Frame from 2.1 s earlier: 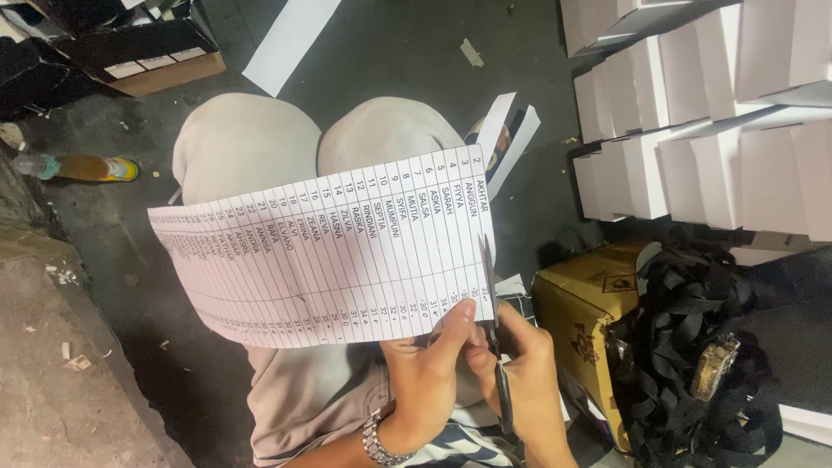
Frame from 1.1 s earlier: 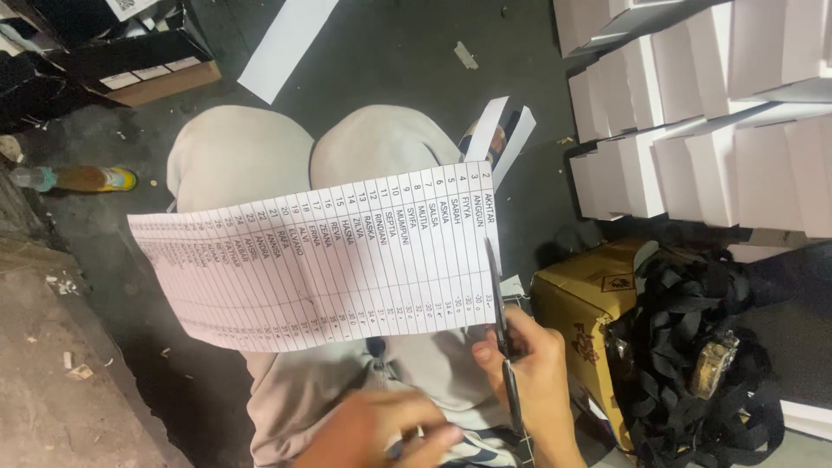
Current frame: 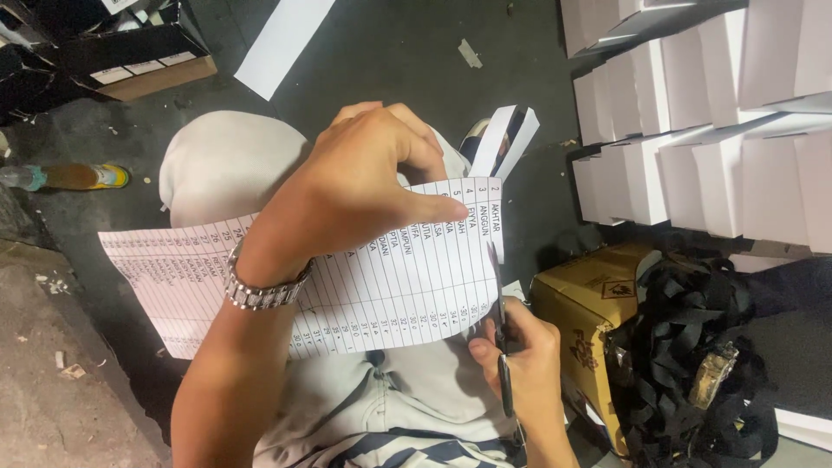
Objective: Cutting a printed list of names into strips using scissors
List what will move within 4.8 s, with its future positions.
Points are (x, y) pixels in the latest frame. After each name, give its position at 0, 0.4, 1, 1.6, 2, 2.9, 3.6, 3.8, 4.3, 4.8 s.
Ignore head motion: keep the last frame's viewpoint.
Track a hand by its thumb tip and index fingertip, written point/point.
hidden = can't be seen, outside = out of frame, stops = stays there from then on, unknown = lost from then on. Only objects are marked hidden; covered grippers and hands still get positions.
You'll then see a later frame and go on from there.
black-handled scissors: (501, 328) (503, 324) (501, 323) (503, 318) (504, 317) (504, 312) (504, 296) (503, 296) (502, 287) (500, 281)
thin paper name strip: (499, 234) (497, 233) (494, 228) (496, 225) (496, 226) (494, 222) (501, 209) (500, 214) (500, 207) (499, 207)
left hand: (463, 222)/(414, 211) (465, 221)/(429, 209) (461, 213)/(428, 209) (462, 213)/(427, 210) (461, 211)/(430, 209) (460, 208)/(440, 201) (462, 211)/(447, 195) stops
right hand: (473, 342)/(494, 347) (474, 337)/(493, 340) (469, 329)/(496, 345) (469, 323)/(472, 315) (464, 321)/(476, 323) (466, 314)/(479, 321) (461, 307)/(470, 282) (458, 304)/(471, 295) (455, 299)/(468, 282) (455, 293)/(470, 286)

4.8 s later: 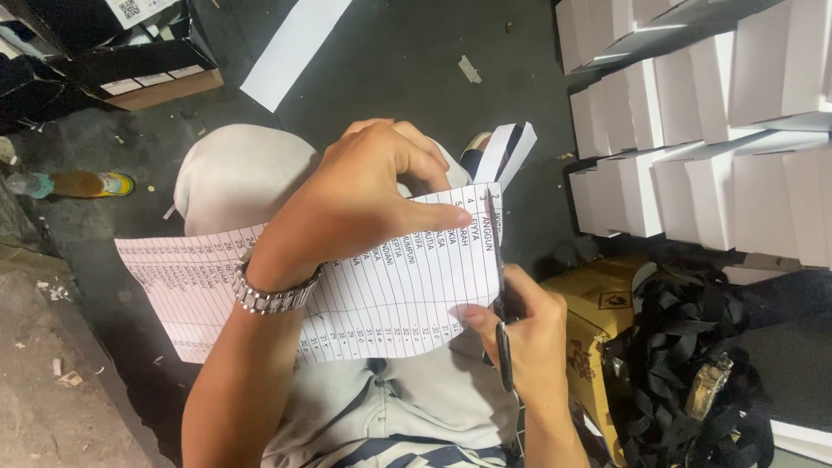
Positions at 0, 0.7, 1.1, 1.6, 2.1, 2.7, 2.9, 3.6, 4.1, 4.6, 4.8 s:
printed name list sheet: (329, 286) (329, 285) (329, 285) (335, 293) (335, 291) (346, 272) (354, 265) (472, 249) (472, 249) (354, 274) (349, 290)
black-handled scissors: (499, 292) (498, 283) (501, 285) (504, 281) (505, 283) (528, 305) (538, 309) hidden hidden (520, 278) (521, 291)
thin paper name strip: (499, 221) (498, 217) (501, 220) (505, 216) (500, 223) (506, 192) (397, 156) (201, 187) (180, 199) stops
left hand: (465, 226)/(449, 212) (466, 228)/(443, 217) (468, 230)/(448, 215) (514, 183)/(510, 187) (500, 192)/(482, 210) (491, 158)/(470, 195) (316, 114)/(316, 131) (169, 205)/(173, 210) (121, 233)/(131, 233) (438, 391)/(452, 362) (460, 359)/(458, 337)
right hand: (456, 304)/(470, 297) (456, 294)/(466, 274) (451, 293)/(475, 291) (457, 291)/(488, 299) (467, 298)/(500, 302) (502, 321)/(500, 319) (517, 313)/(508, 296) unknown

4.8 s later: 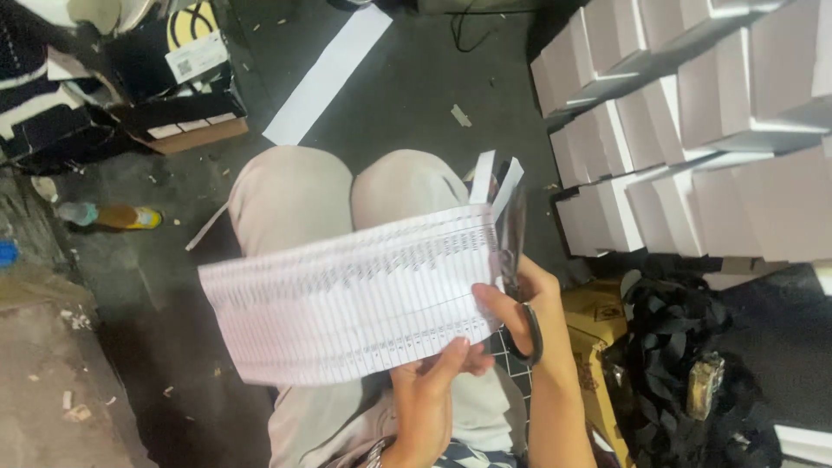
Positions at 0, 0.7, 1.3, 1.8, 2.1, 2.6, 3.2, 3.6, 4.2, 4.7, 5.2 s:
black-handled scissors: (512, 276) (529, 350) (513, 356) stops
left hand: (462, 340)/(459, 325) (483, 325)/(482, 325) (480, 320)/(480, 326) (482, 319)/(486, 331) (482, 321)/(484, 328) (479, 319)/(484, 330) (480, 318)/(478, 321) (481, 317)/(476, 319) (476, 321)/(482, 331) (477, 319)/(477, 321) (478, 318)/(483, 328)
right hand: (477, 286)/(478, 272) (526, 379)/(503, 366) (506, 383)/(489, 371) (508, 383)/(490, 374) (510, 383)/(485, 366) (507, 385)/(492, 379) (504, 384)/(490, 379) (503, 384)/(496, 385) (508, 386)/(481, 357) (505, 382)/(478, 349) (501, 382)/(485, 367)

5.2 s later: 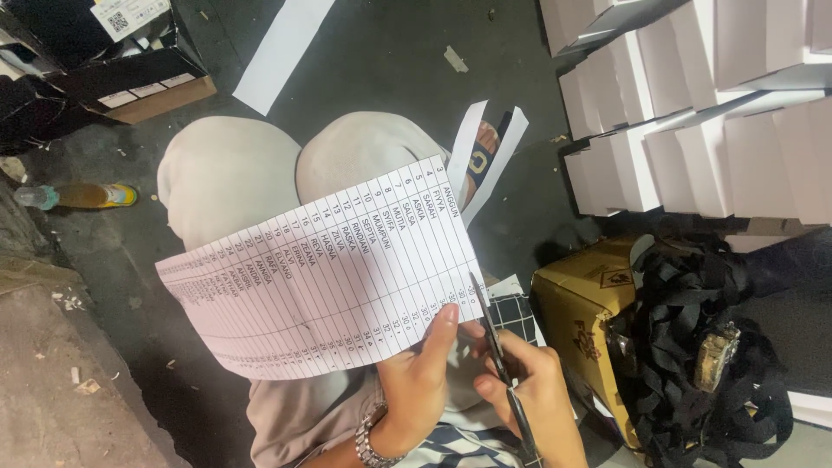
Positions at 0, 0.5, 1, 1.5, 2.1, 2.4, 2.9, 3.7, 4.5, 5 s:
printed name list sheet: (329, 278) (329, 278) (329, 278) (327, 277) (326, 275) (317, 275) (315, 272) stops
black-handled scissors: (495, 348) (493, 342) (493, 339) (493, 335) (491, 333) (489, 331) (489, 323) (491, 312) (490, 304) (491, 303)
left hand: (454, 311)/(461, 320) (454, 314)/(468, 333) (456, 314)/(460, 320) (456, 315)/(451, 307) (456, 317)/(460, 322) (438, 417)/(428, 405) (447, 212)/(425, 190) (445, 201)/(421, 195) stops
right hand: (479, 381)/(469, 354) (482, 375)/(464, 342) (474, 368)/(470, 351) (477, 366)/(481, 358) (469, 356)/(471, 346) (458, 345)/(482, 353) (457, 334)/(480, 338) (464, 326)/(480, 327) (459, 317)/(474, 315) (459, 317)/(474, 316)

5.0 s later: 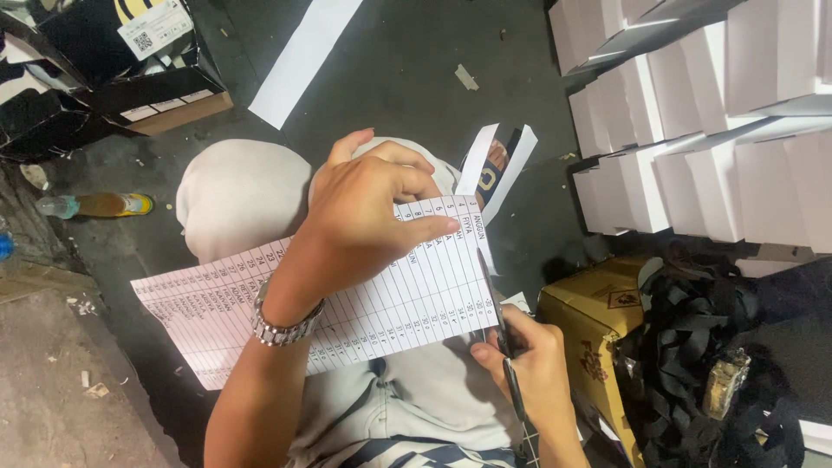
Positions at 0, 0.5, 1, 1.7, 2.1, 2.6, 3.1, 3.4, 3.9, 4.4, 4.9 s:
black-handled scissors: (502, 331) (500, 326) (500, 319) (499, 311) (497, 304) (497, 301) (497, 296) (497, 295) (497, 290) (495, 286) (494, 281)
thin paper name strip: (485, 242) (484, 237) (484, 236) (483, 234) (481, 228) (482, 227) (482, 226) (484, 224) (483, 220) stops
left hand: (457, 230)/(436, 222) (456, 224)/(438, 220) (457, 224)/(439, 219) (457, 220)/(439, 218) (457, 220)/(440, 215) (456, 219)/(441, 216) (456, 220)/(440, 218) (456, 220)/(436, 223) (457, 219)/(446, 212) (459, 222)/(447, 215) (458, 210)/(444, 219)
right hand: (471, 346)/(484, 343) (471, 341)/(479, 332) (470, 335)/(471, 310) (464, 318)/(468, 304) (465, 318)/(469, 305) (464, 318)/(466, 296) (464, 317)/(465, 288) (464, 312)/(464, 282) (457, 309)/(467, 289) (451, 300)/(465, 286) (450, 303)/(464, 287)

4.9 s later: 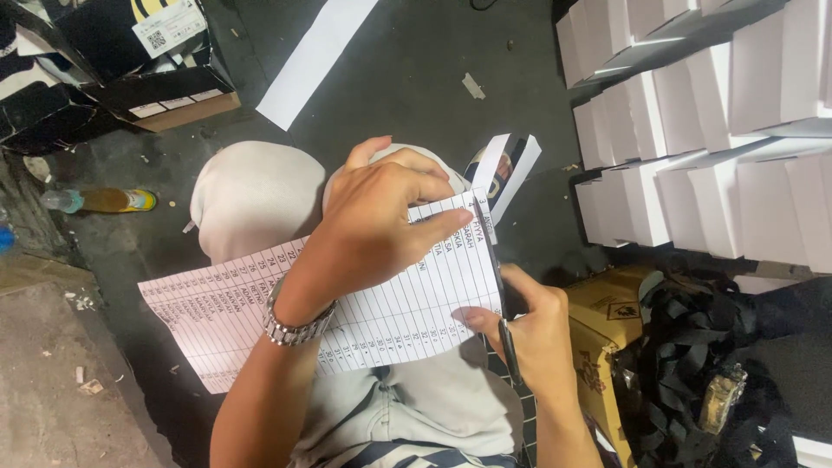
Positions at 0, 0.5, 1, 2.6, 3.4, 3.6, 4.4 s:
printed name list sheet: (337, 299) (337, 300) (341, 302) (390, 311) (471, 294) (424, 302) (352, 324)
black-handled scissors: (499, 290) (499, 288) (500, 286) (555, 281) (627, 242) (589, 279) (540, 319)
thin paper name strip: (490, 226) (491, 228) (497, 231) (219, 118) (190, 214) stops
left hand: (468, 219)/(453, 228) (470, 221)/(453, 229) (470, 196)/(479, 197) (138, 127)/(152, 130) (167, 259)/(152, 259) (137, 326)/(160, 320) (478, 368)/(469, 350)
right hand: (456, 310)/(469, 294) (459, 303)/(472, 276) (459, 303)/(474, 280) (554, 297)/(542, 267) (580, 259)/(580, 252) (559, 282)/(565, 253) (492, 328)/(504, 308)

